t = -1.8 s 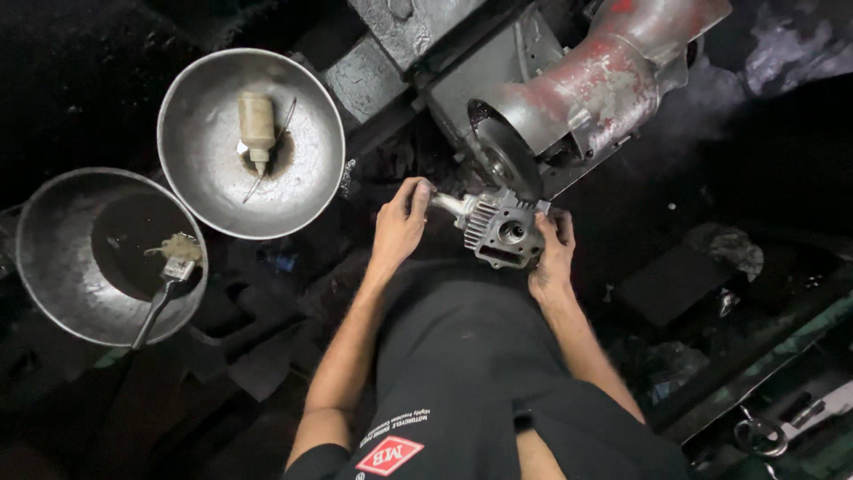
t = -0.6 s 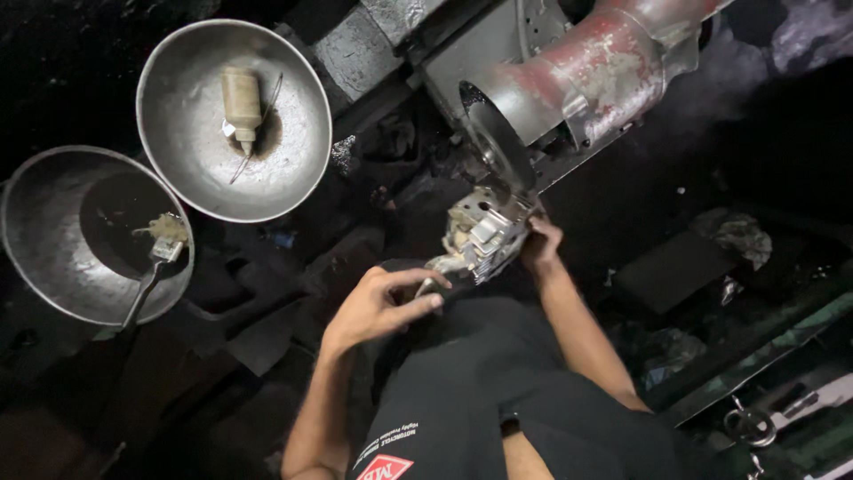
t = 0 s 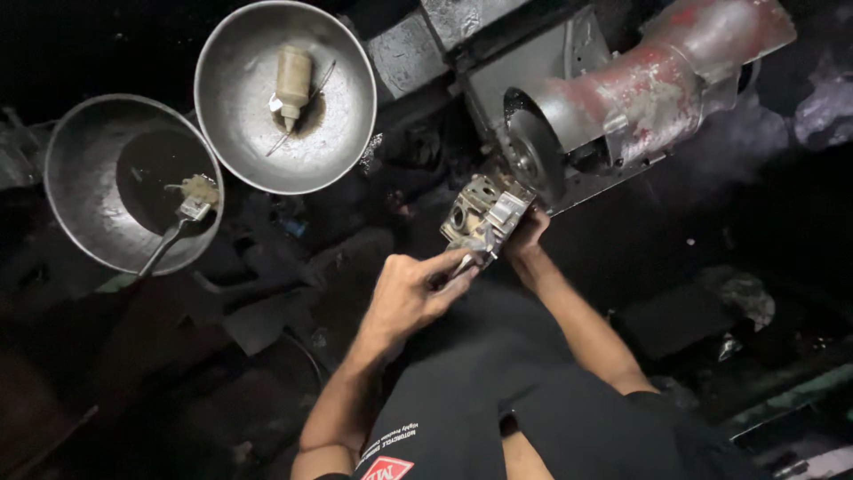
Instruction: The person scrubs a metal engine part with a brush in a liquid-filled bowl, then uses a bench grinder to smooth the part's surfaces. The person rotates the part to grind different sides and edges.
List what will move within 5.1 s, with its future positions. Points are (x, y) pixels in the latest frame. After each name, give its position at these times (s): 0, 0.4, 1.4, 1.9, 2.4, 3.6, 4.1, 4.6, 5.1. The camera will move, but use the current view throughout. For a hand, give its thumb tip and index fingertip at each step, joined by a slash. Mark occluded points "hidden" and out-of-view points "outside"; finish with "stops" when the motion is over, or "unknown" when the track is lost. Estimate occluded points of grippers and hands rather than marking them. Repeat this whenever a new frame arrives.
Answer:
finned metal engine cylinder head: (485, 220) (497, 219) (506, 229) (523, 231) (526, 240) (601, 232) (597, 238) (610, 237) (565, 243)
left hand: (471, 276)/(471, 250) (477, 271)/(474, 244) (471, 276)/(476, 255) (456, 234)/(462, 222) (453, 250)/(462, 234) (538, 223)/(550, 213) (534, 216)/(553, 202) (545, 220)/(558, 208) (520, 244)/(542, 233)
right hand: (534, 207)/(503, 182) (545, 205)/(515, 183) (559, 221)/(534, 199) (570, 217)/(566, 191) (568, 247)/(567, 210) (657, 224)/(640, 205) (657, 230)/(637, 216) (668, 236)/(650, 219) (615, 224)/(601, 219)

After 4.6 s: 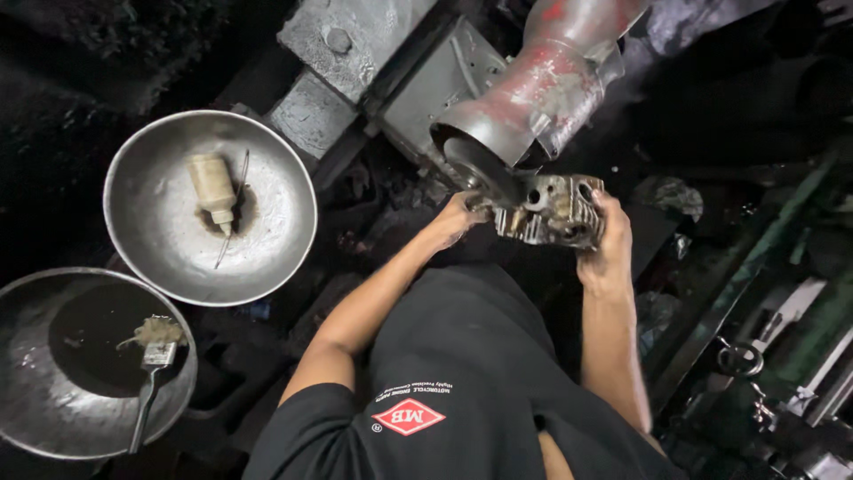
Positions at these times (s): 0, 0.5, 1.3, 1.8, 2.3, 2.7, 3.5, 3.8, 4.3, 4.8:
finned metal engine cylinder head: (552, 211) (517, 231) (519, 233) (514, 230) (511, 253) (541, 221) (550, 193) (536, 213) (529, 216) (553, 211)
left hand: (489, 216)/(494, 199) (478, 248)/(492, 227) (479, 246)/(488, 224) (481, 246)/(489, 224) (467, 252)/(476, 226) (480, 229)/(484, 206) (491, 207)/(488, 180) (484, 225)/(489, 200) (482, 231)/(489, 205) (494, 222)/(504, 198)
right hand: (601, 196)/(578, 186) (551, 200)/(537, 200) (553, 193)/(535, 194) (547, 206)/(538, 203) (539, 243)/(530, 225) (584, 206)/(568, 198) (588, 167)/(571, 163) (576, 186)/(561, 184) (569, 188)/(556, 192) (594, 197)/(579, 192)

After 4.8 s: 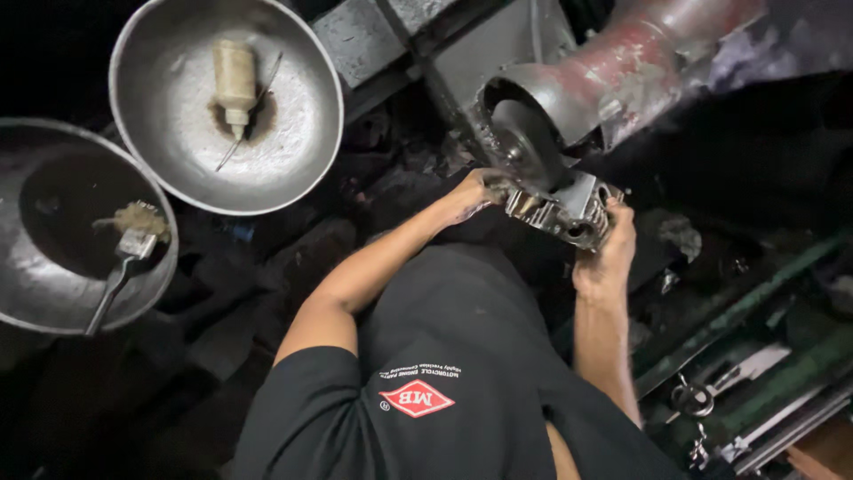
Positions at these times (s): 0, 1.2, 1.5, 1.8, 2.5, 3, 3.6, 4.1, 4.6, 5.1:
finned metal engine cylinder head: (562, 209) (503, 244) (516, 226) (529, 219) (511, 208) (507, 230) (522, 207) (517, 198) (504, 200) (529, 226)
left hand: (499, 203)/(516, 183) (449, 274)/(469, 205) (496, 256)/(490, 203) (508, 224)/(498, 197) (511, 234)/(468, 187) (494, 264)/(476, 201) (515, 218)/(492, 198) (504, 187)/(495, 206) (489, 193)/(480, 211) (517, 222)/(512, 216)
right hand: (612, 206)/(598, 196) (554, 234)/(530, 219) (563, 222)/(545, 214) (572, 200)/(553, 193) (556, 191)/(532, 189) (526, 272)/(542, 221) (529, 209)/(540, 177) (521, 171)/(525, 163) (508, 191)/(512, 176) (537, 212)/(540, 190)

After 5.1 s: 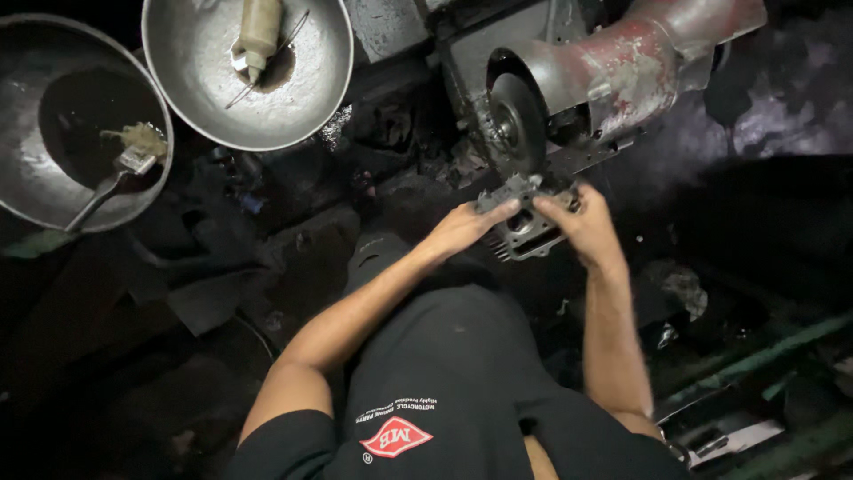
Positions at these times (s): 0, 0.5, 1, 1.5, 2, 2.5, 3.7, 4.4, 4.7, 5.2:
finned metal engine cylinder head: (525, 217) (523, 199) (513, 211) (513, 215) (549, 218) (498, 213) (512, 204) (503, 234) (502, 235) (483, 187)
left hand: (512, 206)/(510, 209) (509, 185)/(519, 223) (500, 226)/(496, 211) (500, 194)/(501, 226) (543, 258)/(527, 196) (427, 242)/(430, 235) (442, 193)/(435, 210) (471, 277)/(493, 194) (457, 276)/(485, 188) (485, 198)/(469, 166)
right hand: (535, 202)/(541, 183) (529, 186)/(544, 174) (514, 224)/(535, 199) (519, 192)/(530, 179) (563, 256)/(590, 206) (529, 221)/(529, 197) (543, 204)/(559, 185) (512, 289)/(577, 226) (526, 238)/(531, 217) (495, 205)/(503, 177)

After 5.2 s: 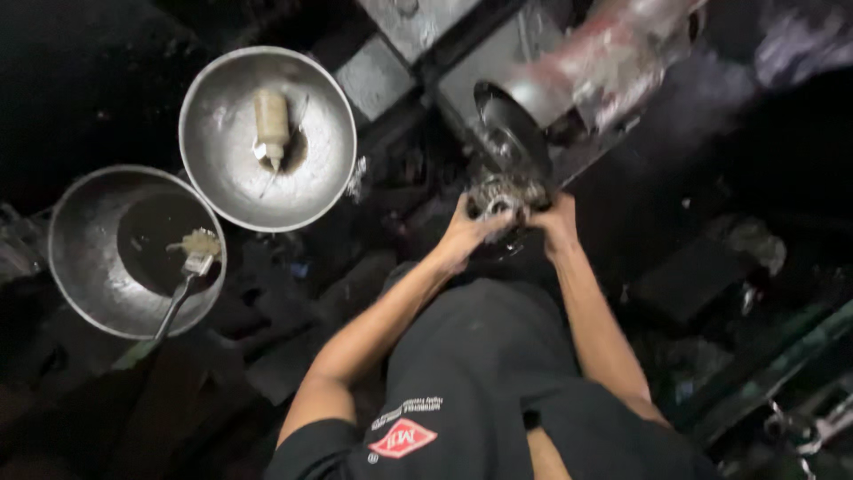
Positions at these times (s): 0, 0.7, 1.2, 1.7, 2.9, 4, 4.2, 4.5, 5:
finned metal engine cylinder head: (508, 204) (510, 199) (513, 202) (505, 209) (517, 228) (525, 227) (524, 227) (511, 227) (547, 210)
left hand: (511, 215)/(489, 187) (509, 210)/(491, 187) (513, 218)/(496, 190) (508, 226)/(492, 197) (497, 203)/(503, 212) (502, 195)/(518, 215) (505, 196)/(518, 212) (489, 200)/(494, 214) (536, 201)/(532, 192)
right hand: (525, 217)/(526, 189) (532, 214)/(533, 191) (523, 218)/(533, 187) (518, 225)/(529, 198) (520, 201)/(518, 202) (526, 196)/(528, 197) (531, 198)/(532, 199) (515, 200)/(517, 201) (560, 202)/(565, 193)

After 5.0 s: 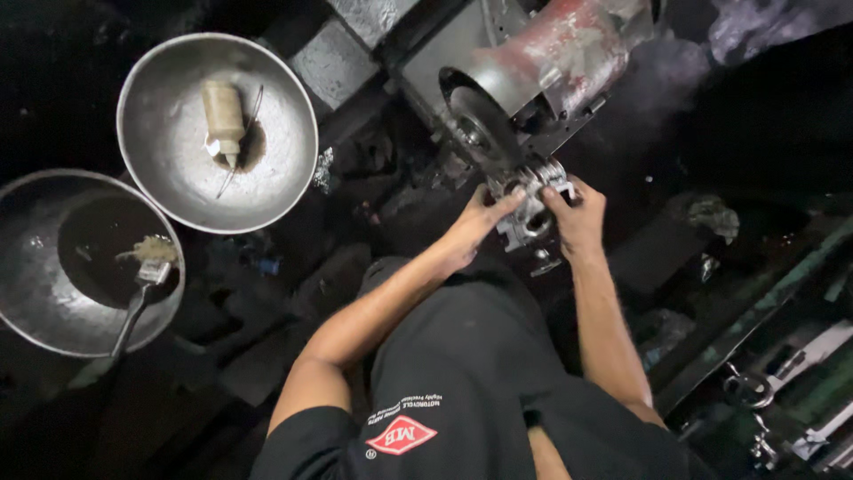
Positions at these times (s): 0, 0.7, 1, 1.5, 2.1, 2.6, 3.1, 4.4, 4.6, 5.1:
finned metal engine cylinder head: (530, 204) (507, 257) (500, 230) (491, 209) (495, 213) (505, 211) (486, 210) (514, 241) (508, 235) (495, 212)
left hand: (520, 197)/(515, 186) (481, 267)/(490, 227) (483, 242)/(468, 201) (475, 207)/(467, 186) (477, 194)/(455, 184) (488, 185)/(489, 185) (463, 201)/(466, 184) (459, 185)/(513, 202) (442, 199)/(484, 205) (478, 225)/(453, 185)
right hand: (543, 195)/(547, 186) (560, 208)/(527, 219) (539, 217)/(518, 217) (528, 196)/(508, 195) (530, 198)/(508, 200) (543, 194)/(518, 189) (525, 199)/(502, 201) (577, 267)/(562, 225) (552, 263)/(533, 216) (545, 206)/(512, 187)

